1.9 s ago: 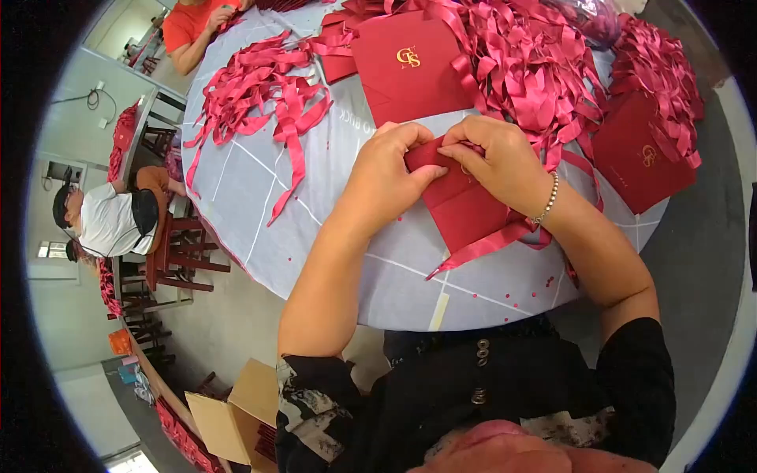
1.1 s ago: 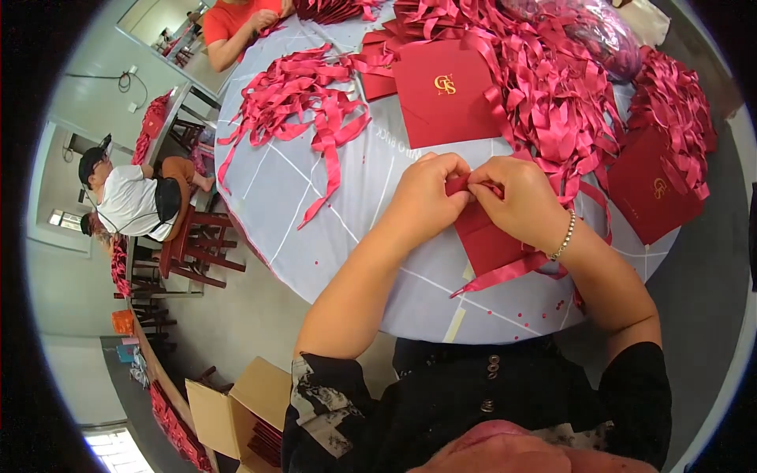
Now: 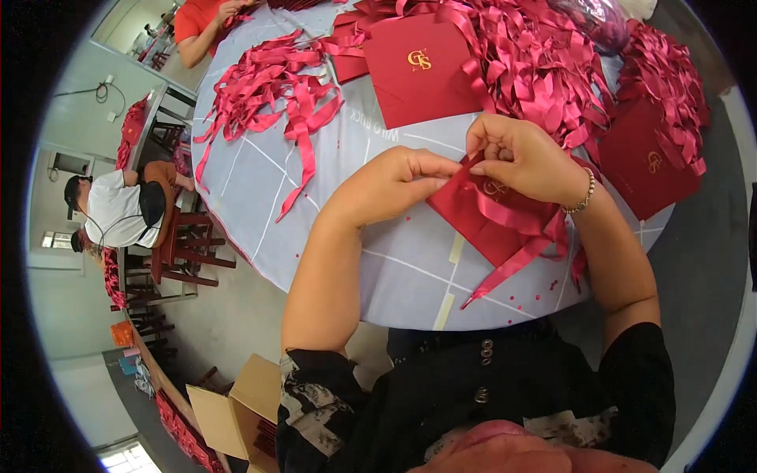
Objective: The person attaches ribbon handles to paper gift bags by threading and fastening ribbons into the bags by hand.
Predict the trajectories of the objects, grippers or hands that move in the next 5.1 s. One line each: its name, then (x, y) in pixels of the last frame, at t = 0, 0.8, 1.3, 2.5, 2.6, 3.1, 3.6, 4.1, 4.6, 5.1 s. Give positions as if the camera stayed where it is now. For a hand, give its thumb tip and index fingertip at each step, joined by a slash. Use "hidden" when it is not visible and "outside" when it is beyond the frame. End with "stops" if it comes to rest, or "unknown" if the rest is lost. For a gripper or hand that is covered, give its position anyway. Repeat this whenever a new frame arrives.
red paper gift bag with gold logo: (494, 210) (499, 221) (473, 219) (457, 219) (457, 216) (459, 220) (465, 230) (464, 230) (467, 238) (468, 255)
pink satin ribbon: (511, 218) (482, 206) (446, 205) (469, 142) (466, 169) (465, 193) (455, 178) (457, 194) (493, 201) (493, 224)
left hand: (442, 186)/(461, 178) (373, 171)/(379, 159) (450, 158)/(450, 158) (433, 176)/(443, 167) (436, 175)/(443, 166) (443, 179)/(444, 164) (448, 176)/(452, 162) (454, 184)/(456, 170) (463, 198)/(468, 185) (456, 202)/(467, 201)
right hand: (478, 171)/(472, 154) (482, 179)/(494, 169) (457, 214)/(462, 194) (532, 80)/(519, 71) (516, 100)/(497, 93) (472, 164)/(468, 163) (468, 164)/(471, 167) (465, 173)/(473, 170) (485, 183)/(476, 163) (480, 198)/(486, 189)

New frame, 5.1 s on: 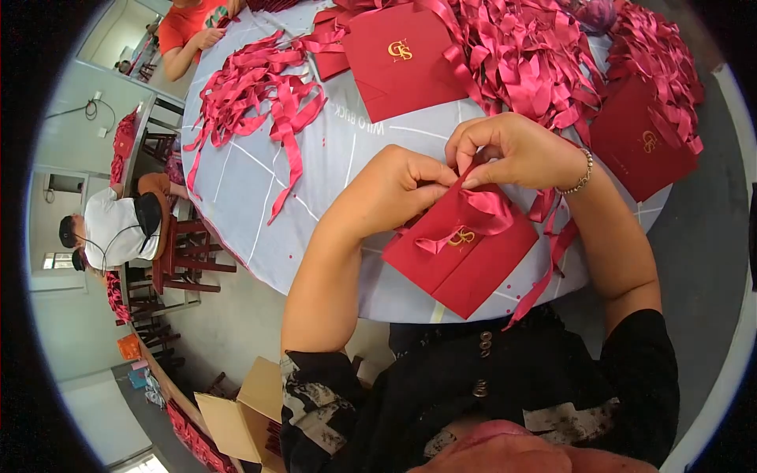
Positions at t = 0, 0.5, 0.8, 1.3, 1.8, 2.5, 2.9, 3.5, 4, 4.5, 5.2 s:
red paper gift bag with gold logo: (461, 246) (464, 228) (456, 204) (454, 218) (480, 195) (431, 104) (463, 75) (428, 90) (462, 115) (470, 105) (472, 106)
pink satin ribbon: (485, 213) (452, 182) (436, 162) (428, 172) (458, 140) (395, 92) (436, 61) (434, 74) (433, 83) (446, 79) (448, 76)
left hand: (445, 192)/(457, 190) (373, 154)/(373, 138) (241, 432)/(244, 384) outside unknown
right hand: (470, 187)/(475, 177) (486, 163)/(488, 156) (469, 148)/(469, 141) (457, 162)/(459, 152) (486, 131)/(490, 124) (444, 157)/(446, 139) (487, 129)/(487, 110) (455, 195)/(460, 173) (492, 140)/(490, 127) (497, 136)/(488, 122) (498, 128)/(490, 119)

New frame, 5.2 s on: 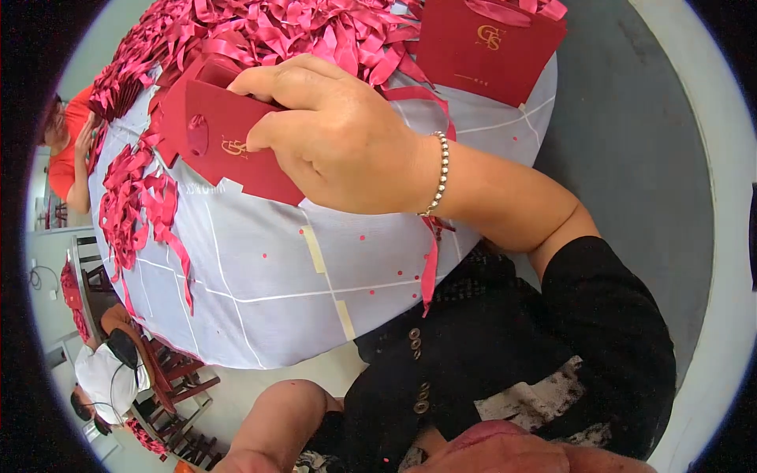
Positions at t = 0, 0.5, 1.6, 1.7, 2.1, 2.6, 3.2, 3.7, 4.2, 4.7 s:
red paper gift bag with gold logo: (237, 142) (204, 219) (243, 217) (250, 222) (287, 180) (317, 188) (314, 195) (315, 193) (314, 203) (330, 200)
pink satin ribbon: (199, 135) (165, 131) (216, 145) (224, 139) (233, 145) (243, 151) (239, 154) (238, 154) (237, 157) (246, 161)
pink satin ribbon: hidden hidden (300, 206) (257, 188) (373, 178) (375, 105) (295, 149) (321, 155) (351, 162) (385, 170)
left hand: outside (167, 315)/(124, 279) (247, 232)/(187, 199) (246, 226)/(193, 200) (267, 184)/(237, 163) (272, 189)/(262, 173) (274, 189)/(260, 169) (276, 186)/(262, 168) (276, 191)/(265, 168) (281, 200)/(278, 179)
right hand: (280, 139)/(257, 142) (284, 237)/(266, 236) (294, 221)/(283, 215) (260, 201)/(253, 193) (281, 136)/(277, 132) (280, 171)/(279, 164) (275, 165)/(273, 155) (278, 173)/(277, 168) (274, 169)/(269, 164) (293, 164)/(279, 154)

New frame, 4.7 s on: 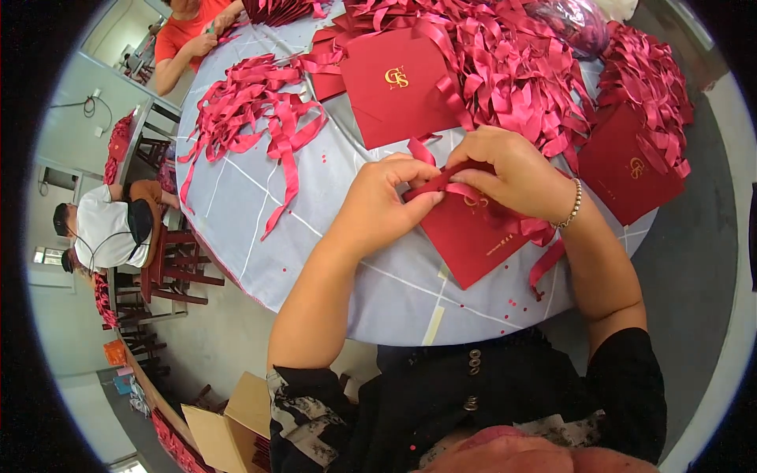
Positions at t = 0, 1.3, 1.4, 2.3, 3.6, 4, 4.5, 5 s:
red paper gift bag with gold logo: (475, 225) (453, 248) (454, 251) (441, 226) (445, 236) (449, 239) (452, 245) (460, 247)
pink satin ribbon: (421, 149) (462, 144) (462, 142) (419, 144) (428, 147) (431, 151) (432, 154) (435, 158)
pink satin ribbon: (532, 227) (423, 214) (426, 219) (439, 174) (426, 212) (429, 218) (427, 228) (470, 199)
left hand: (432, 200)/(437, 181) (396, 170)/(410, 157) (416, 176)/(427, 167) (412, 185)/(407, 188) (425, 200)/(423, 189) (428, 198)/(421, 193) (431, 202)/(425, 197) (435, 209)/(426, 202)
right hand: (463, 178)/(457, 164) (432, 203)/(430, 191) (432, 204)/(431, 190) (493, 143)/(478, 123) (447, 183)/(446, 182) (450, 187)/(459, 188) (445, 190)/(451, 194) (458, 186)/(450, 171)

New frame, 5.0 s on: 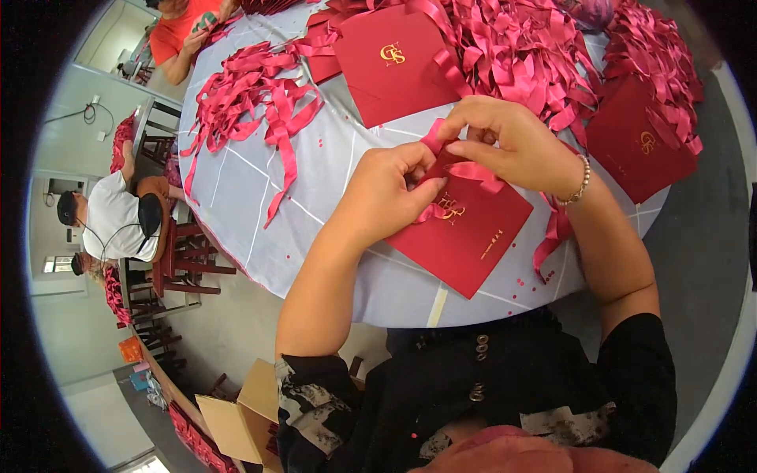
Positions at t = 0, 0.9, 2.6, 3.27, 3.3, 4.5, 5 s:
red paper gift bag with gold logo: (464, 225) (465, 261) (652, 139) (651, 147) (651, 147) (646, 119) (645, 136)
pink satin ribbon: (434, 134) (413, 224) hidden hidden hidden hidden hidden
pink satin ribbon: (473, 175) (481, 244) (680, 120) (659, 134) (659, 134) (670, 91) (660, 113)
left hand: (437, 186)/(427, 179) (419, 193)/(426, 187) (396, 142)/(391, 139) (396, 146)/(392, 143) (396, 147)/(392, 144) stops
right hand: (459, 161)/(450, 146) (486, 203)/(491, 193) (704, 162)/(707, 153) (586, 161)/(600, 130) (592, 155)/(608, 123) (628, 128)/(639, 100) (596, 147)/(603, 115)

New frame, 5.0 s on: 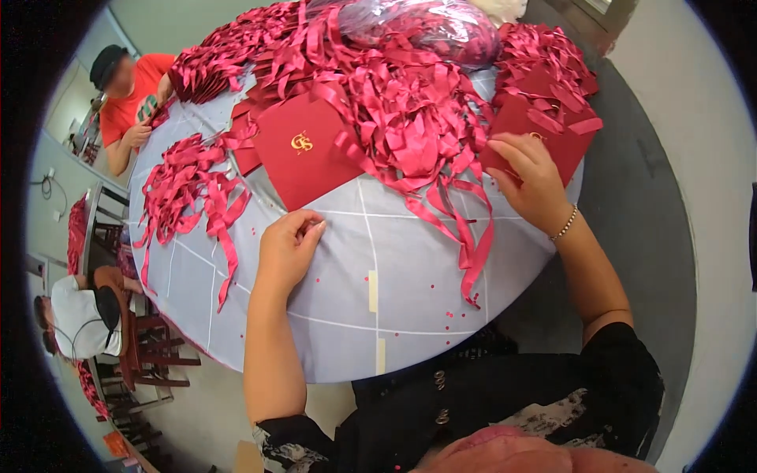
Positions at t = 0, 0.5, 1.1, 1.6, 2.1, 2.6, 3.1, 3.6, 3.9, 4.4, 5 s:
red paper gift bag with gold logo: (307, 151) (307, 149) (310, 181) (372, 254) (367, 259) (368, 256) (369, 260) (373, 260) (376, 263) (389, 252) (379, 252)
pink satin ribbon: hidden hidden (381, 161) (415, 154) (370, 204) (361, 192) (362, 218) (351, 206) (357, 212) (358, 192) (373, 220)
left hand: (319, 229)/(315, 223) (321, 226)/(316, 210) (308, 208)/(282, 182) (345, 236)/(333, 214) (357, 233)/(358, 233) (342, 220)/(344, 220) (340, 228)/(345, 227) (331, 236)/(320, 228) (346, 249)/(333, 228) (344, 251)/(339, 231) (336, 244)/(333, 229)
right hand: (492, 177)/(491, 147) (359, 171)/(353, 129) (363, 180)/(367, 173) (399, 134)/(390, 140) (371, 185)/(358, 189) (378, 166)/(364, 136) (364, 224)/(358, 220) (356, 207)/(357, 202) (356, 216)/(357, 211) (368, 197)/(362, 194) (356, 231)/(361, 226)

